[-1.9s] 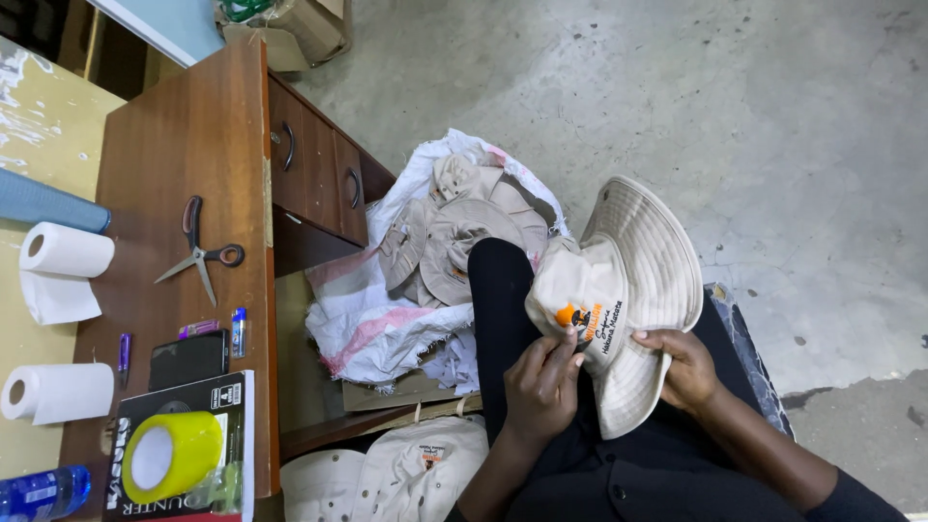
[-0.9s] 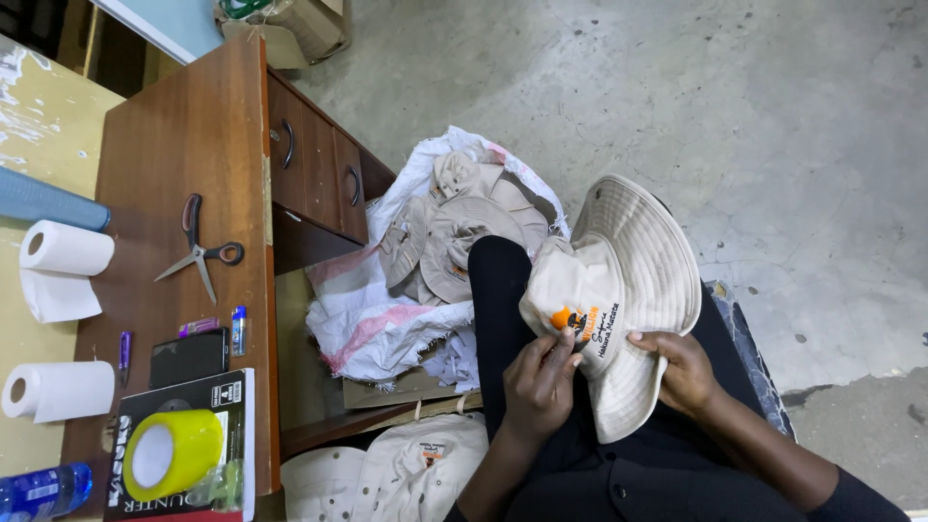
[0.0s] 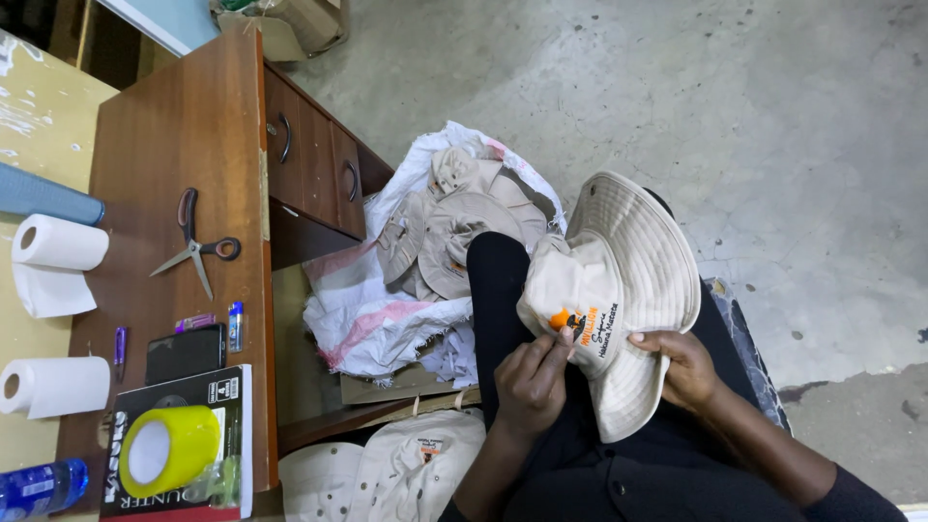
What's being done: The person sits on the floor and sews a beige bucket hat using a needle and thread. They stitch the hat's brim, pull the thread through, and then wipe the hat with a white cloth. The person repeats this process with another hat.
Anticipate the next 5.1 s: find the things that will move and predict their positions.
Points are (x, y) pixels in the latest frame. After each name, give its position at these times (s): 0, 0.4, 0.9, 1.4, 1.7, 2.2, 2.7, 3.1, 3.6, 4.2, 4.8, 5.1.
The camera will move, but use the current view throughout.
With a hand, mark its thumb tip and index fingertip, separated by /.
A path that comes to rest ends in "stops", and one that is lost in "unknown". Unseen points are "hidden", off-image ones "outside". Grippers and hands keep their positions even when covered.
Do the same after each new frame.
left hand: (567, 345)/(568, 330) (570, 356)/(570, 332) (573, 353)/(573, 330) (556, 348)/(565, 331) (560, 356)/(558, 331) (558, 355)/(562, 333) (559, 352)/(567, 331) (565, 362)/(574, 348) (559, 354)/(565, 332) (547, 352)/(563, 339) (559, 355)/(563, 334) (561, 351)/(562, 327)
right hand: (638, 347)/(631, 342) (635, 339)/(609, 331) (635, 356)/(626, 344) (636, 354)/(629, 342) (638, 351)/(627, 344) (637, 366)/(633, 352) (656, 346)/(637, 336) (650, 340)/(627, 330) (654, 340)/(633, 331) (645, 339)/(620, 328) (643, 350)/(635, 344) (638, 365)/(633, 350)

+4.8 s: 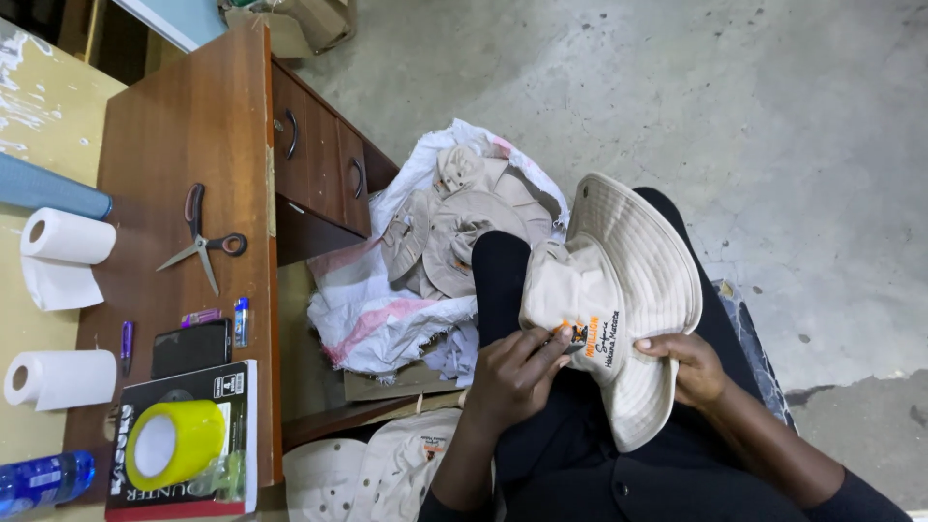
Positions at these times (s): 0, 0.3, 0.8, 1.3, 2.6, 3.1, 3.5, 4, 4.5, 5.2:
right hand: (649, 351)/(641, 345) (645, 366)/(639, 350) (644, 366)/(636, 350) (635, 353)/(613, 339) (640, 351)/(613, 337) (654, 345)/(634, 337) (653, 347)/(639, 342) (652, 353)/(644, 346) (651, 347)/(628, 332) (654, 351)/(643, 346)

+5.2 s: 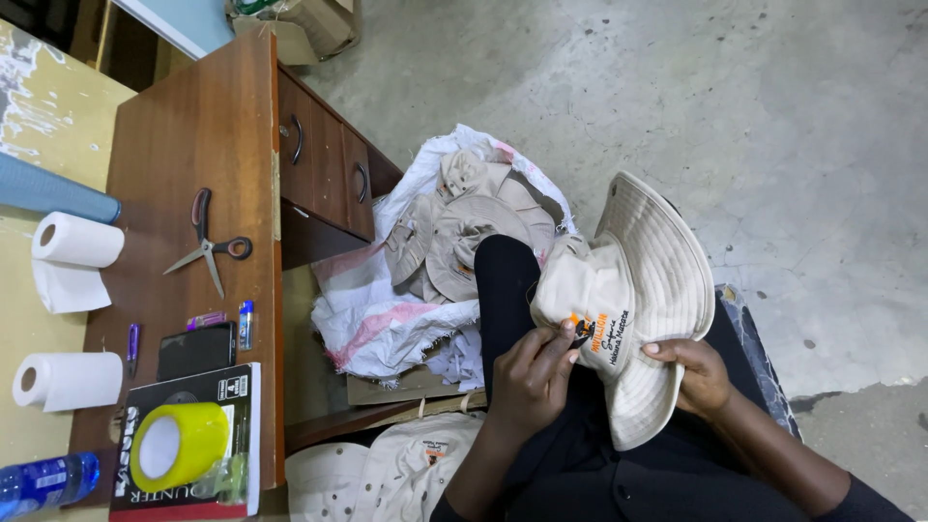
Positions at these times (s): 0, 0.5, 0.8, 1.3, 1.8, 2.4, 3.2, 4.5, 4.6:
beige bucket hat with orange logo: (628, 302) (625, 304) (624, 305) (627, 304) (628, 305) (623, 305) (615, 306) (607, 315) (608, 316)
left hand: (571, 352)/(570, 324) (573, 356)/(573, 330) (571, 354)/(569, 328) (571, 354)/(574, 327) (573, 357)/(578, 333) (567, 350)/(565, 329) (591, 358)/(580, 334) (586, 348)/(590, 324) (583, 349)/(588, 331)
right hand: (657, 354)/(646, 349) (653, 351)/(628, 335) (652, 353)/(627, 333) (655, 355)/(645, 350) (652, 351)/(630, 339) (649, 353)/(625, 346) (631, 356)/(611, 320) (619, 358)/(617, 306) (619, 359)/(614, 314)

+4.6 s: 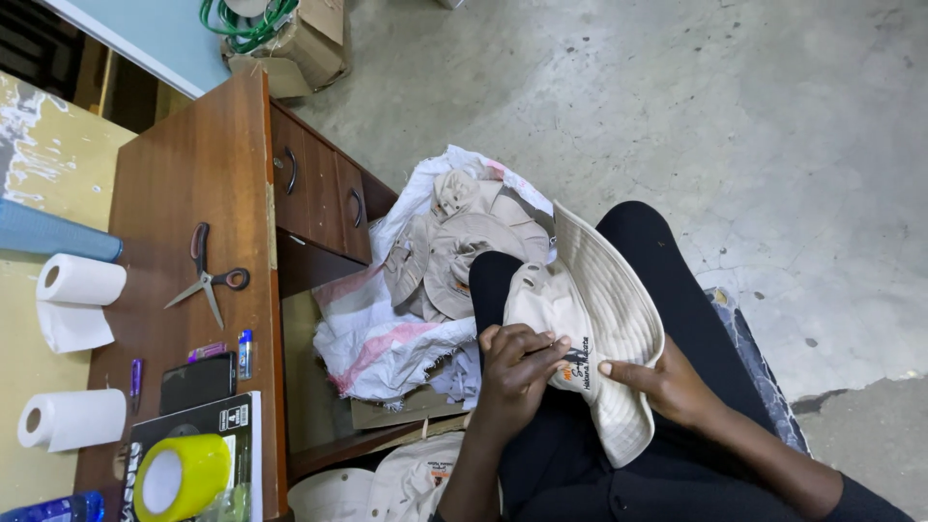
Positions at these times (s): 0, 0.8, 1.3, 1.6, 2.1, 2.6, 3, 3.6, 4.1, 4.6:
beige bucket hat with orange logo: (589, 326) (589, 323) (588, 325) (586, 325) (595, 320) (599, 315) stops
left hand: (565, 360)/(567, 342) (558, 347)/(563, 337) (557, 348)/(564, 337) (559, 346)/(566, 338) (560, 353)/(560, 335) (578, 365)/(578, 343) stops
right hand: (601, 368)/(595, 324) (601, 368)/(595, 325) (600, 369)/(595, 321) (599, 367)/(597, 320) (605, 359)/(601, 311) (608, 342)/(610, 296) (609, 341)/(611, 308) stops

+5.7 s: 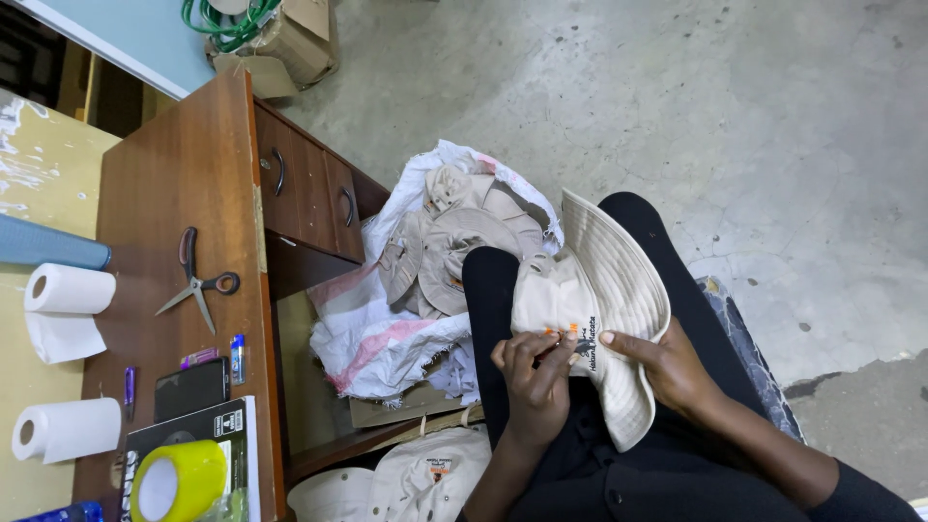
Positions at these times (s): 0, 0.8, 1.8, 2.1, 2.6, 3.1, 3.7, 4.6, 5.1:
beige bucket hat with orange logo: (594, 310) (595, 312) (586, 306) (573, 304) (587, 303) (590, 303) (583, 311) (593, 304) (595, 305)
small black thread snips: (580, 348) (581, 344) hidden hidden hidden hidden (542, 347) (557, 337) (565, 336)
left hand: (569, 349)/(575, 338) (572, 347)/(577, 338) (490, 281)/(501, 315) (601, 386)/(607, 348) (558, 405)/(585, 417) (486, 337)/(476, 308) (565, 339)/(563, 316) (554, 348)/(543, 315) (564, 349)/(549, 318)
right hand: (602, 339)/(601, 291) (602, 338)/(603, 294) (614, 303)/(591, 308) (613, 306)/(599, 344) (630, 301)/(595, 306) (632, 291)/(592, 305) (614, 318)/(591, 331) (628, 319)/(598, 325) (632, 332)/(620, 329)

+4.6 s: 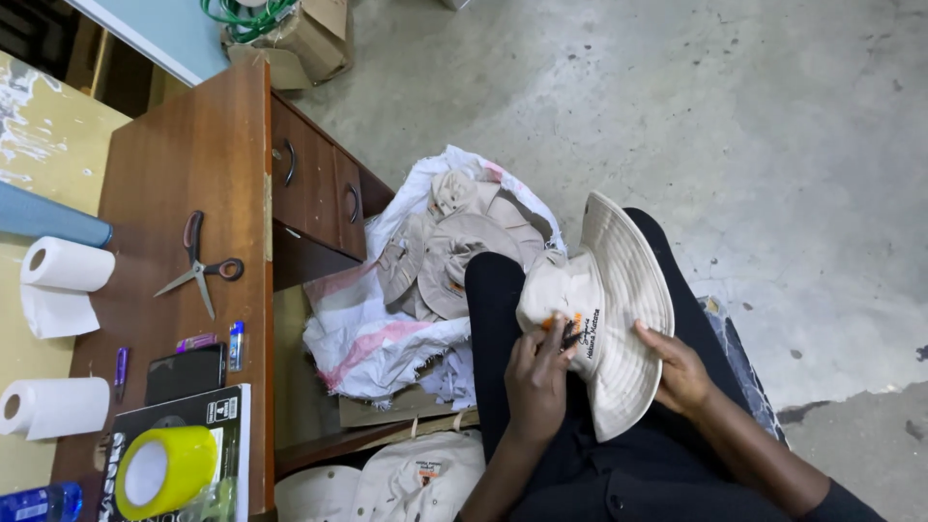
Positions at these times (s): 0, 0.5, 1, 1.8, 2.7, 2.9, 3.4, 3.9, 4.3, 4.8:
small black thread snips: (570, 339) (579, 338) (576, 339) (564, 341) (508, 333) (543, 362) (560, 345) (561, 343) stops
left hand: (565, 350)/(558, 316) (576, 351)/(564, 320) (572, 348)/(566, 322) (566, 354)/(552, 313) (525, 331)/(530, 303) (557, 365)/(528, 316) (559, 361)/(544, 330) (565, 357)/(547, 327) stops
right hand: (638, 329)/(607, 333) (637, 344)/(625, 340) (632, 363)/(623, 348) (632, 333)/(604, 329) (612, 349)/(596, 325) (620, 336)/(592, 331) (627, 327)/(600, 319) stops

